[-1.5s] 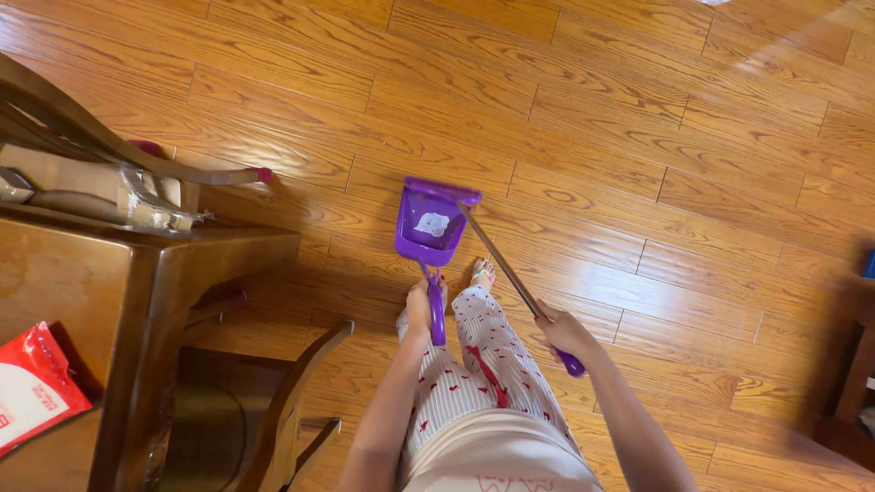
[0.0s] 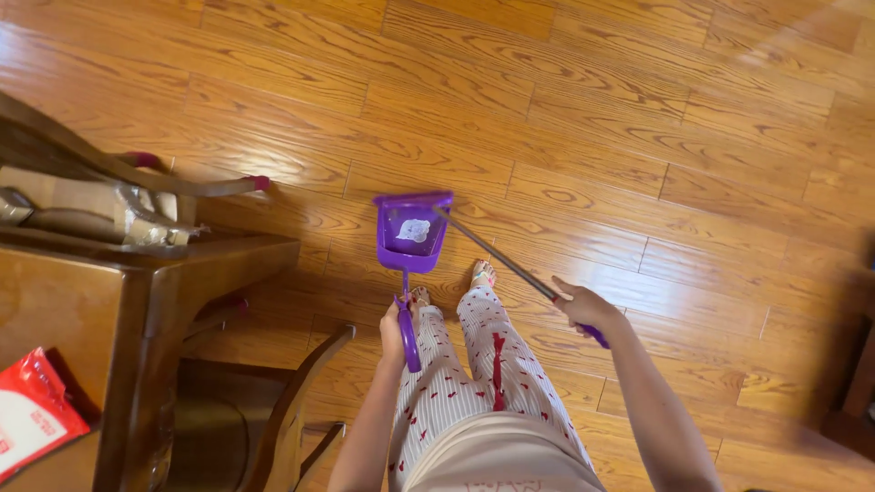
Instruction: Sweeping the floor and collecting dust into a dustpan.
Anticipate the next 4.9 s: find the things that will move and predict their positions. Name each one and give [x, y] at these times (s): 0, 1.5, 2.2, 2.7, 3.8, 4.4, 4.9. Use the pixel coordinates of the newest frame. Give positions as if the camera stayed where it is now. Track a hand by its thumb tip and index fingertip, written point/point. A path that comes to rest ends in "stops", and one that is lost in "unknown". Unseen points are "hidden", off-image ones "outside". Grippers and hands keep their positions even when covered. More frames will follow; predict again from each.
purple broom with metal shaft: [499, 256] [499, 310] [494, 345] [473, 305] [501, 353] [489, 390] [444, 283]
purple long-handled dustpan: [410, 249] [438, 283] [444, 327] [430, 348] [420, 367] [412, 378] [404, 382]
left hand: [398, 301]/[413, 299] [434, 317]/[428, 318] [437, 339]/[445, 346] [423, 376]/[437, 387] [418, 399]/[428, 409] [415, 413]/[426, 422] [409, 421]/[423, 420]
right hand: [553, 301]/[554, 276] [532, 382]/[531, 359] [526, 412]/[523, 382] [492, 365]/[494, 339] [534, 425]/[537, 398] [531, 460]/[530, 427] [478, 327]/[472, 307]

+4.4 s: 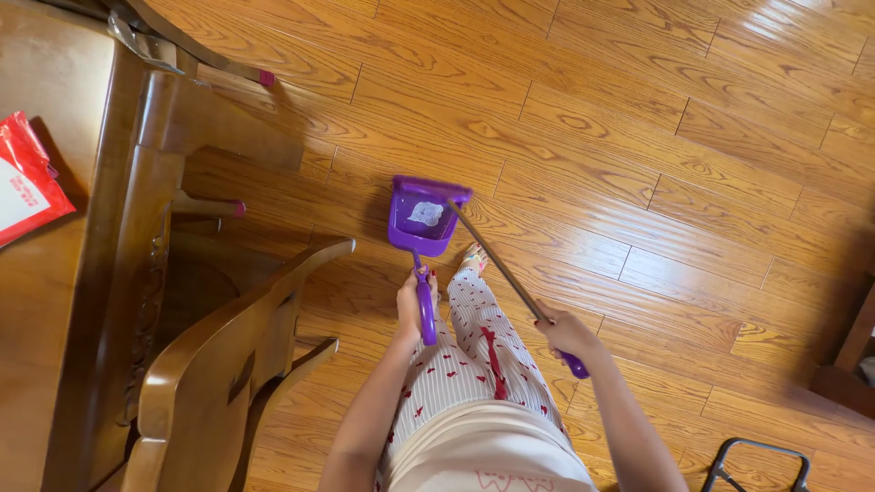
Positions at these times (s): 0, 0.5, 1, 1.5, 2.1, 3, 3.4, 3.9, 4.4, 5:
purple broom with metal shaft: [496, 260] [456, 158] [502, 190] [493, 200] [478, 210] [531, 208] [528, 265] [543, 264] [572, 275] [514, 255]
purple long-handled dustpan: [420, 232] [410, 242] [422, 233] [431, 231] [439, 221] [462, 251] [479, 291] [479, 293] [488, 301] [490, 298]
left hand: [420, 268]/[431, 277] [412, 282]/[427, 281] [423, 272]/[435, 269] [450, 258]/[451, 263] [456, 261]/[432, 254] [464, 288]/[466, 286] [489, 327]/[481, 306] [486, 329]/[482, 317] [487, 327]/[496, 328] [487, 335]/[498, 332]
right hand: [536, 323]/[535, 298] [488, 206]/[483, 188] [577, 208]/[561, 191] [553, 216]/[542, 196] [529, 242]/[512, 223] [594, 255]/[589, 251] [557, 330]/[564, 338] [588, 312]/[600, 327] [632, 316]/[648, 330] [536, 302]/[542, 276]

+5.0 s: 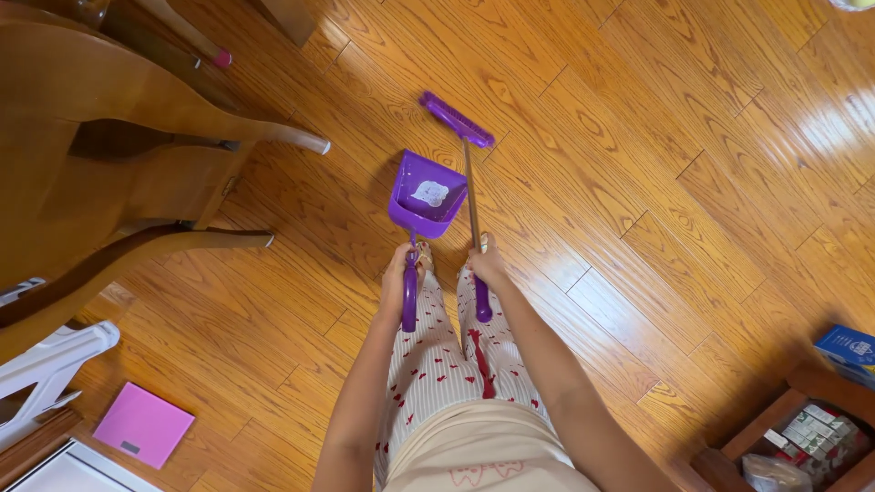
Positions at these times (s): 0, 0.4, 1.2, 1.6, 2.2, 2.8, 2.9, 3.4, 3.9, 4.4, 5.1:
purple broom with metal shaft: [472, 201] [475, 261] [449, 223] [437, 230] [476, 210] [428, 224] [443, 219] [517, 191] [471, 179] [546, 144] [526, 207]
purple long-handled dustpan: [424, 212] [427, 212] [419, 219] [412, 212] [422, 218] [411, 212] [416, 217] [426, 216] [423, 216] [436, 196] [454, 175]
left hand: [405, 246]/[418, 251] [427, 260]/[420, 244] [411, 258]/[416, 248] [411, 253]/[416, 252] [403, 248]/[416, 260] [419, 266]/[412, 251] [414, 261]/[413, 254] [413, 258]/[410, 250] [419, 264]/[413, 247] [424, 240]/[439, 246] [453, 231]/[443, 212]
right hand: [472, 254]/[490, 235] [499, 312]/[501, 301] [446, 248]/[441, 227] [420, 227]/[428, 232] [466, 199]/[480, 211] [422, 229]/[431, 231] [428, 226]/[436, 229] [492, 190]/[494, 193] [488, 211]/[483, 212] [540, 209]/[538, 208] [570, 248]/[565, 237]

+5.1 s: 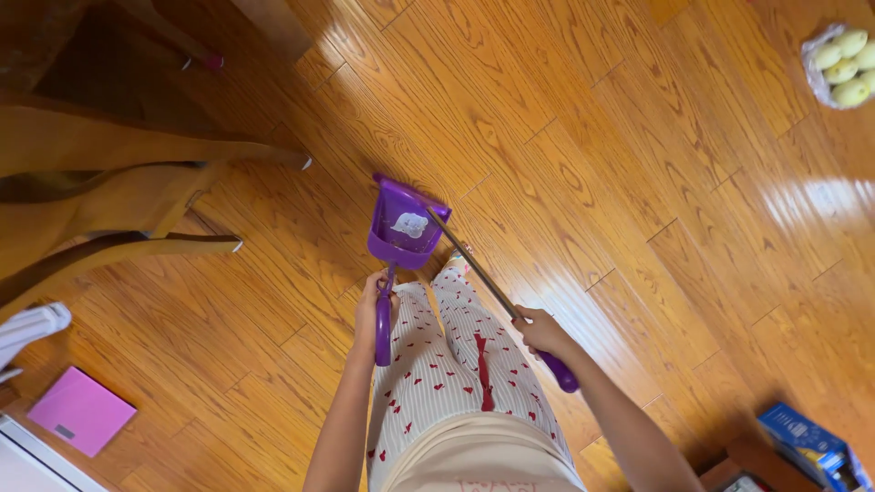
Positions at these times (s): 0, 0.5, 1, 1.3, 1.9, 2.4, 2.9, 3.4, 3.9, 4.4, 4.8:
purple broom with metal shaft: [479, 271] [391, 161] [434, 247] [432, 240] [477, 266] [526, 254] [676, 59] [631, 154] [602, 130] [602, 118] [637, 113]
purple long-handled dustpan: [403, 239] [389, 255] [396, 261] [403, 269] [409, 310] [459, 263] [589, 130] [641, 72] [615, 68] [600, 66] [595, 66]
left hand: [394, 294]/[386, 275] [417, 319]/[410, 304] [409, 328]/[405, 314] [394, 328]/[402, 319] [378, 335]/[390, 354] [423, 283]/[434, 274] [552, 166]/[554, 184] [626, 121]/[616, 114] [599, 124]/[600, 105] [576, 129]/[577, 111] [569, 128]/[578, 104]
right hand: [512, 321]/[512, 306] [417, 213]/[420, 191] [478, 294]/[472, 283] [458, 300]/[455, 274] [483, 320]/[491, 306] [548, 336]/[549, 312] [658, 123]/[659, 120] [642, 225]/[639, 222] [578, 176]/[588, 176] [576, 172]/[585, 165] [633, 167]/[631, 163]

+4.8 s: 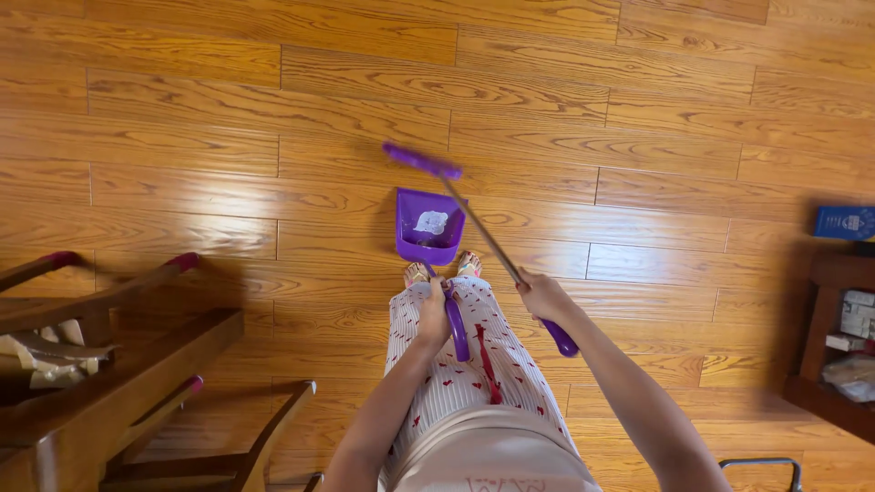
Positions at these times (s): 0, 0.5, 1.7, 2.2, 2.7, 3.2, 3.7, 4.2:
purple broom with metal shaft: [487, 236] [481, 253] [444, 299] [406, 274] [395, 299] [392, 319] [383, 332] [403, 316]
purple long-handled dustpan: [429, 239] [427, 244] [377, 312] [354, 337] [350, 334] [331, 358] [316, 368] [320, 360]
left hand: [453, 295]/[442, 277] [454, 296]/[440, 283] [374, 329]/[399, 343] [378, 364]/[373, 358] [360, 356]/[372, 360] [354, 392]/[349, 382] [327, 398]/[336, 399] [329, 394]/[333, 381]
right hand: [518, 286]/[516, 269] [525, 293]/[517, 280] [482, 333]/[477, 320] [431, 320]/[433, 310] [432, 343]/[427, 323] [427, 342]/[422, 325] [435, 361]/[430, 340] [433, 357]/[430, 344]

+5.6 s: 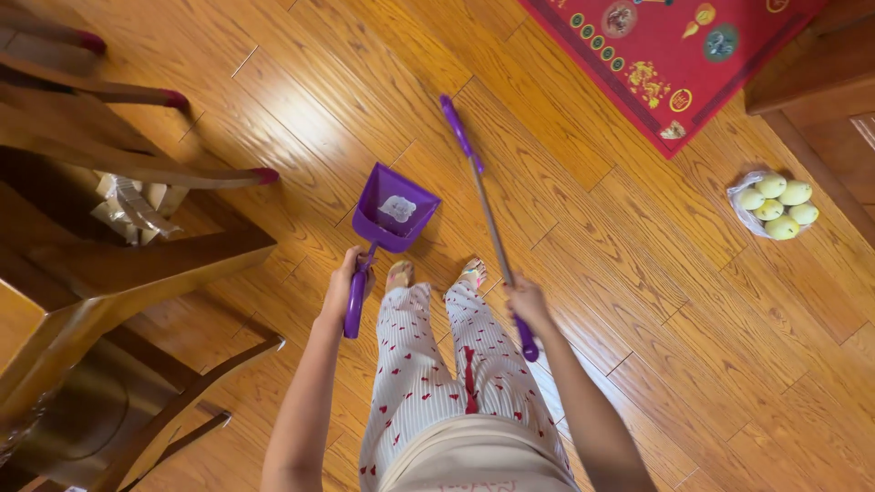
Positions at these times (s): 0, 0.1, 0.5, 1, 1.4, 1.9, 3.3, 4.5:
purple broom with metal shaft: [491, 223] [494, 210] [430, 248] [418, 223] [416, 209] [457, 253] [559, 282] outside
purple long-handled dustpan: [391, 223] [383, 219] [362, 211] [348, 213] [355, 212] [407, 216] [566, 214] outside
left hand: [368, 272]/[364, 251] [361, 266]/[362, 249] [341, 227]/[350, 241] [343, 256]/[338, 236] [338, 257]/[337, 242] [364, 212]/[377, 239] [543, 245]/[543, 237] outside
right hand: [504, 288]/[506, 269] [503, 271]/[509, 255] [442, 308]/[445, 289] [423, 278]/[431, 261] [416, 270]/[429, 250] [457, 320]/[459, 313] [553, 286]/[551, 296] outside

